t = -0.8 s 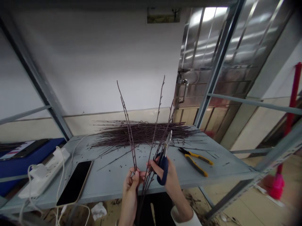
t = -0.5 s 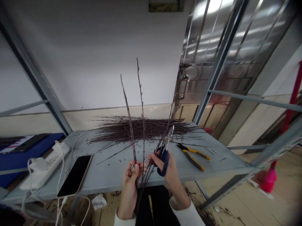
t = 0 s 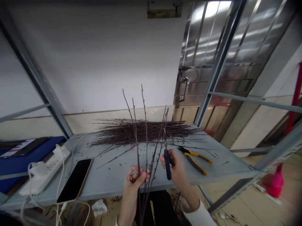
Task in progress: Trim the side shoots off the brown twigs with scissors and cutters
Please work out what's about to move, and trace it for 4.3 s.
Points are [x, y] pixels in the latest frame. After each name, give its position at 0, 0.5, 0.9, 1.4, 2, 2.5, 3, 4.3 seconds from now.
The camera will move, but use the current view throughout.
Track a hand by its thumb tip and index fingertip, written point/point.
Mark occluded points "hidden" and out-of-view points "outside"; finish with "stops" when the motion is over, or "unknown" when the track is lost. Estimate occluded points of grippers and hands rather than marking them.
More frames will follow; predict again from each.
bunch of brown twigs: [147, 157] [154, 155] [155, 155] [144, 156] [154, 154] [154, 152] [153, 149] [147, 157]
blue-handled scissors: [167, 156] [179, 158] [181, 158] [183, 158] [193, 154] [194, 148] [187, 139] [203, 160]
left hand: [147, 172]/[142, 172] [151, 179]/[145, 180] [152, 182]/[145, 182] [152, 183]/[144, 182] [150, 184]/[143, 183] [149, 184]/[142, 186] [148, 185]/[142, 187] [149, 185]/[144, 180]
right hand: [159, 157]/[166, 159] [175, 162]/[179, 156] [179, 162]/[181, 154] [185, 158]/[185, 157] [189, 157]/[196, 155] [188, 153]/[196, 143] [182, 144]/[188, 132] [202, 157]/[189, 158]

